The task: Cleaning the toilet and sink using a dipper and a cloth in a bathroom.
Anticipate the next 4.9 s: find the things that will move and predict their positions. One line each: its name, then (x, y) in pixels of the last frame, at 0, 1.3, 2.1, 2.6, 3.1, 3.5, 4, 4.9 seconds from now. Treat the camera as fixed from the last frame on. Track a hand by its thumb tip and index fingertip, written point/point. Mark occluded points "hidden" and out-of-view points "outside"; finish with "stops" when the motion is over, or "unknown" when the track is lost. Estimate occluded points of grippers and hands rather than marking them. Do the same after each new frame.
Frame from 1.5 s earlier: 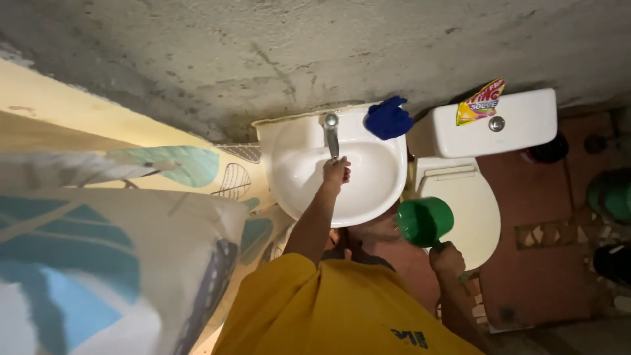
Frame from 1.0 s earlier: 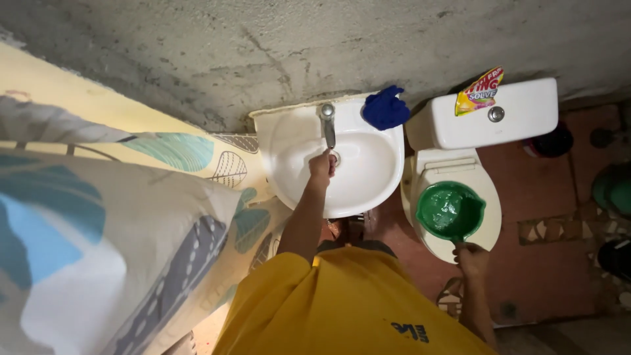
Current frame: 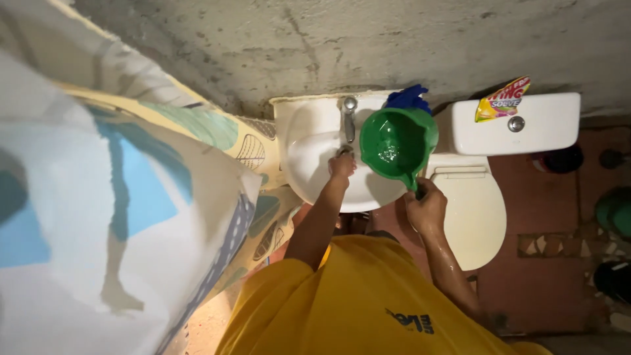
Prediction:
green plastic dipper: (397, 143) (477, 141) (538, 144) (567, 113) (555, 108) stops
blue cloth: (407, 99) (407, 99) (407, 99) (419, 108) (372, 152) (342, 166) (328, 171) (331, 151)
round chrome faucet knob: (350, 104) (350, 104) (350, 104) (350, 104) (350, 104) (334, 106) (314, 110) (320, 111)
left hand: (346, 145)/(360, 150) (427, 132)/(422, 138) (365, 156)/(360, 159) (413, 124)/(398, 92) (371, 153)/(355, 149) (339, 150)/(323, 152) (338, 145)/(335, 144) (324, 170)/(315, 156)
right hand: (411, 192)/(418, 181) (449, 200)/(465, 183) (508, 188)/(498, 188) (532, 142)/(530, 140) (390, 154)/(393, 137) (325, 127)/(318, 108) (323, 122)/(310, 112) (343, 143)/(340, 138)

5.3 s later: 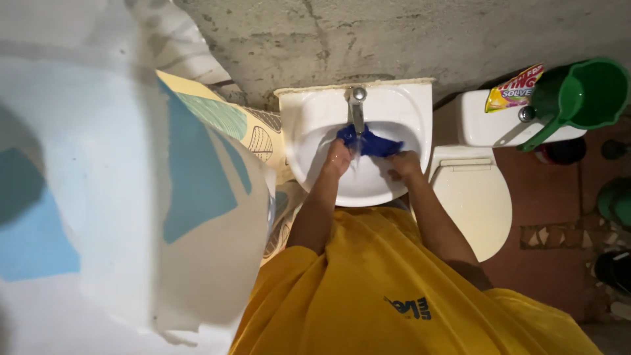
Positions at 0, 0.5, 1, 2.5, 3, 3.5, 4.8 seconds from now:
blue cloth: (371, 142) (358, 141) (366, 152) (369, 147) (364, 146) (360, 141) (373, 161)
left hand: (347, 133)/(354, 131) (343, 139)/(351, 137) (351, 130)/(359, 124) (360, 133)/(362, 130) (353, 137)/(356, 125) (346, 147)/(347, 131) (392, 148)/(384, 148)
right hand: (385, 155)/(386, 154) (363, 145)/(363, 130) (370, 143)/(360, 139) (363, 153)/(367, 142) (373, 133)/(363, 134) (368, 143)/(366, 124) (361, 174)/(363, 163)

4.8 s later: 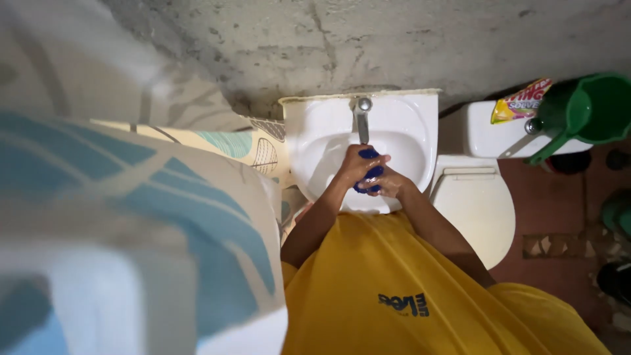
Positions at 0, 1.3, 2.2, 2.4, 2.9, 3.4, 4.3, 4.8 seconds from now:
blue cloth: (370, 171) (341, 170) (358, 164) (367, 166) (362, 164) (358, 173) (374, 167) (362, 161)
left hand: (388, 159)/(380, 159) (338, 161)/(329, 163) (365, 169)/(367, 153) (362, 173)/(364, 151) (341, 164)/(336, 154) (353, 171)/(358, 149) (373, 180)/(363, 159) (357, 163)/(359, 146)
right hand: (358, 185)/(360, 174) (350, 162)/(354, 155) (377, 160)/(370, 155) (374, 174)/(372, 151) (375, 159)/(379, 159) (371, 175)/(365, 162) (383, 166)/(381, 160) (377, 151)/(367, 154)

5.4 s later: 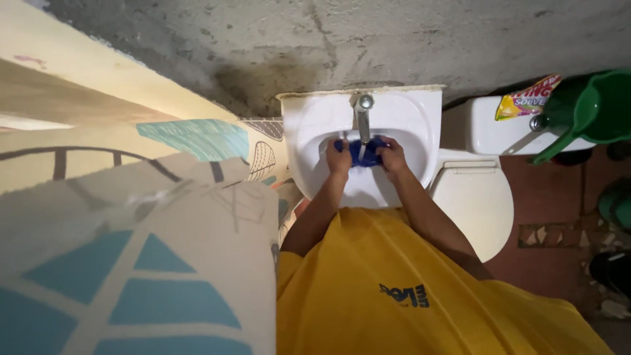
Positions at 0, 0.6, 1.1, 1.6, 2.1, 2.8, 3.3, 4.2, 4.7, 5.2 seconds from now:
blue cloth: (363, 152) (358, 162) (366, 172) (384, 162) (391, 151) (369, 161) (345, 150) (334, 149) (343, 155) (379, 157)
left hand: (348, 138)/(346, 140) (350, 137)/(348, 141) (371, 159)/(372, 147) (402, 145)/(392, 145) (412, 129)/(403, 139) (364, 138)/(360, 142) (338, 133)/(333, 133) (333, 132)/(318, 131) (340, 136)/(332, 140) (379, 129)/(383, 128)
right hand: (375, 149)/(374, 138) (366, 161)/(357, 150) (367, 168)/(355, 157) (385, 178)/(369, 163) (375, 169)/(374, 160) (363, 174)/(372, 162) (353, 134)/(352, 141) (358, 141)/(367, 141) (355, 128)/(353, 140) (393, 139)/(386, 134)

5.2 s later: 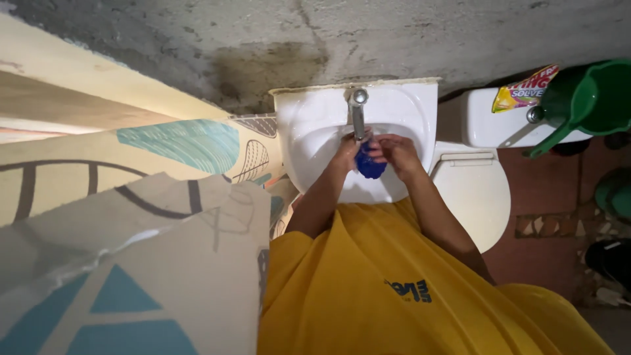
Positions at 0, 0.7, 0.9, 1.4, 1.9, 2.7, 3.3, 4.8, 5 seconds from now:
blue cloth: (369, 160) (355, 150) (351, 153) (340, 150) (361, 158) (357, 166) (369, 150) (336, 156) (352, 162)
left hand: (368, 131)/(373, 130) (347, 126)/(350, 127) (341, 132)/(343, 131) (326, 134)/(326, 132) (364, 127)/(369, 132) (371, 149)/(371, 151) (373, 120)/(373, 135) (328, 139)/(327, 138) (344, 139)/(344, 136)
right hand: (382, 142)/(375, 137) (365, 143)/(350, 144) (360, 133)/(346, 142) (346, 135)/(347, 139) (363, 153)/(350, 151) (356, 179)/(344, 171) (359, 174)/(361, 163) (336, 138)/(335, 144) (349, 149)/(345, 151)

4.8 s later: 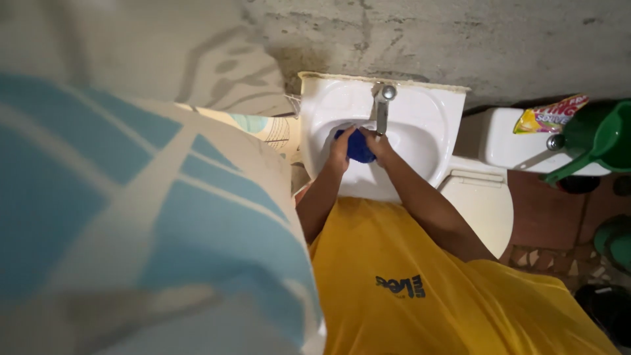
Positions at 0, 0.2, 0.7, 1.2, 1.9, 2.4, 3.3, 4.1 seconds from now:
blue cloth: (358, 146) (374, 153) (390, 158) (355, 149) (380, 155) (383, 151) (366, 144) (396, 160)
left hand: (354, 127)/(353, 127) (370, 130)/(370, 127) (396, 134)/(398, 137) (349, 123)/(347, 125) (377, 128)/(379, 132) (387, 133)/(384, 131) (367, 119)/(367, 124) (415, 146)/(412, 147)
right hand: (361, 128)/(359, 135) (374, 138)/(369, 141) (405, 135)/(386, 143) (373, 122)/(372, 135) (403, 143)/(393, 142) (385, 157)/(380, 146) (371, 125)/(359, 134) (384, 172)/(385, 166)

